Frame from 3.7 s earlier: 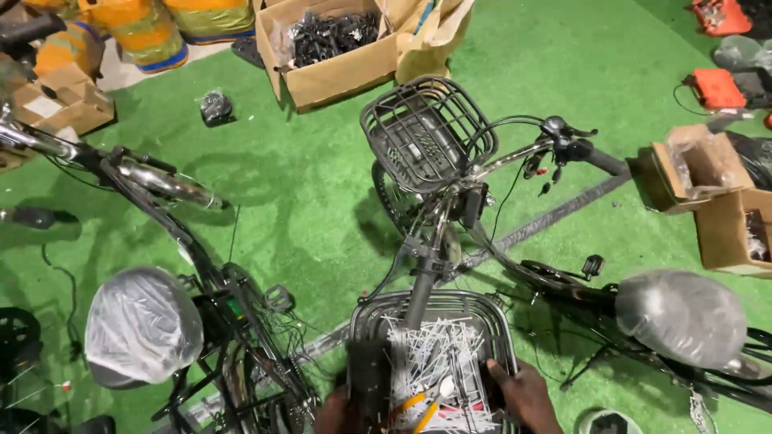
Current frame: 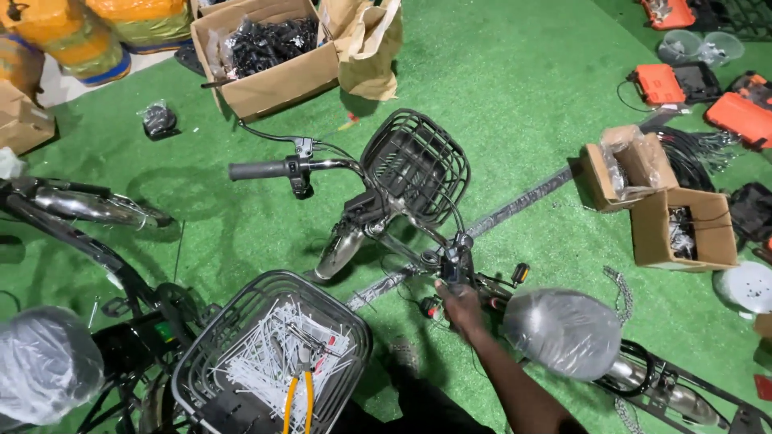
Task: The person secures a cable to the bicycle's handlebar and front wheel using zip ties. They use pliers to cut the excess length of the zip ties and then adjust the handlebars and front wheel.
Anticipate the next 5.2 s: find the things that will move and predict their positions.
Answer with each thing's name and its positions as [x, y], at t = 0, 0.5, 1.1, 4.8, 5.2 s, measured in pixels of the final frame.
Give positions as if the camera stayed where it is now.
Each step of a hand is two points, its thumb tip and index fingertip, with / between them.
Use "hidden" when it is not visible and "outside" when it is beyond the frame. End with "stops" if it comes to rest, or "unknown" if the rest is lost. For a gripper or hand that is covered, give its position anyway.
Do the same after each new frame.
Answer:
black wire basket with zip ties and pliers: hidden hidden [270, 383] [232, 407] [243, 407]
black bicycle with front basket: [392, 223] [379, 218] [365, 227] [309, 197] [317, 201]
right hand: [440, 284]/[444, 301] [453, 257]/[471, 262] [251, 213]/[256, 220] [204, 289]/[220, 295] [241, 315]/[244, 310]

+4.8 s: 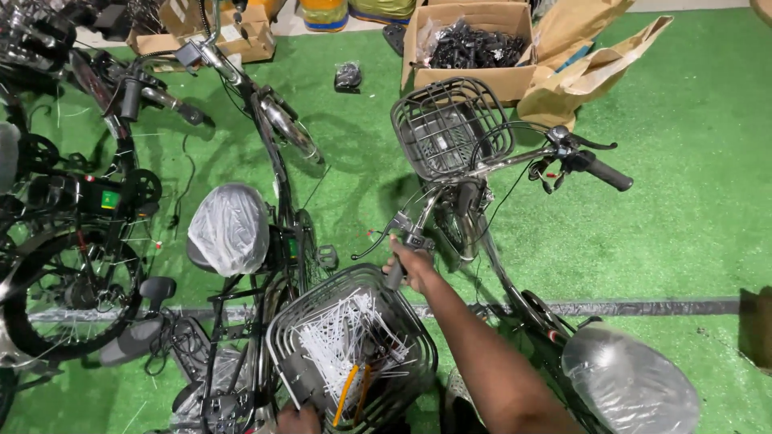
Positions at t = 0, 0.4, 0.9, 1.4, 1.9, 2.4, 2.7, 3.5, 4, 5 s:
black wire basket with zip ties and pliers: [352, 347] [367, 352] [378, 358] [408, 387] [422, 390] [437, 332] [425, 334] stops
folding hex key tool: hidden hidden hidden hidden hidden hidden [468, 350] [498, 336] [506, 338] [436, 292]
left hand: [304, 398]/[308, 405] [316, 400]/[321, 397] [333, 405]/[333, 414] [353, 429]/[351, 426] [367, 421]/[362, 418] [404, 356]/[398, 359] [406, 346]/[403, 349] [395, 279]/[395, 274] [400, 272]/[399, 267] [406, 261]/[403, 264]
right hand: [391, 239]/[392, 249] [414, 277]/[412, 274] [426, 341]/[426, 340] [430, 385]/[430, 367] [455, 353]/[466, 357] [461, 325]/[459, 342] [463, 343]/[465, 348] [495, 312]/[500, 334] [501, 314]/[518, 336] [442, 268]/[443, 288]

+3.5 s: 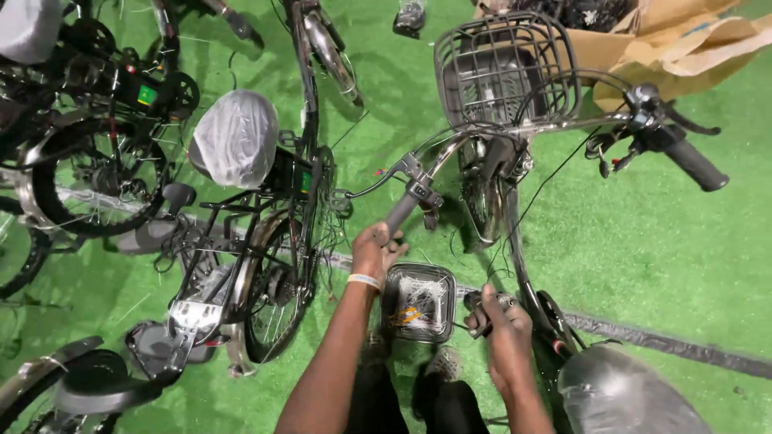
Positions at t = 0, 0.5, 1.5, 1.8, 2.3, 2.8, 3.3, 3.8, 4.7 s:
folding hex key tool: [482, 316] [489, 319] [422, 246] [437, 232] [478, 215] [481, 240] [468, 227] [453, 231] [445, 200]
left hand: [386, 228]/[390, 223] [395, 222]/[397, 217] [404, 210]/[401, 214] [406, 203]/[409, 203] [405, 212]/[402, 208] [400, 174]/[399, 158] [414, 155]/[411, 167] [417, 151]/[412, 163] [423, 145]/[415, 160]
right hand: [486, 288]/[486, 315] [490, 289]/[505, 321] [436, 220]/[432, 245] [450, 206]/[443, 234] [496, 163]/[474, 200] [483, 201]/[477, 217] [468, 187]/[471, 202] [451, 181]/[449, 195] [442, 192]/[442, 204]

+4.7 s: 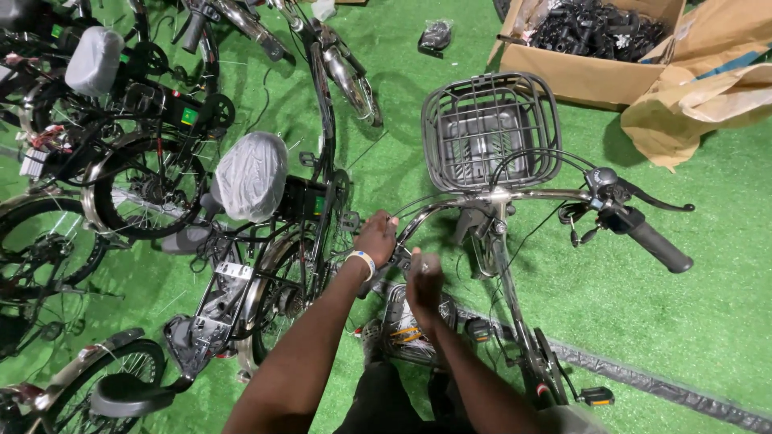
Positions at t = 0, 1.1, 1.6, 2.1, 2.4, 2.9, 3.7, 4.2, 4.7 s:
folding hex key tool: [413, 268] [418, 269] [421, 269] [419, 271] [425, 274] [418, 281] [422, 279] [421, 264] [441, 237]
left hand: [395, 216]/[391, 225] [396, 217]/[393, 223] [398, 215]/[398, 224] [400, 218]/[400, 226] [401, 219]/[401, 226] [399, 221]/[399, 229] [401, 220]/[403, 227] [401, 216]/[400, 219] [424, 193]/[422, 191]
right hand: [409, 260]/[410, 270] [418, 259]/[428, 283] [416, 270]/[431, 285] [406, 270]/[414, 283] [415, 282]/[435, 268] [426, 261]/[413, 278] [418, 261]/[411, 284] [424, 275]/[425, 267] [440, 228]/[444, 242]

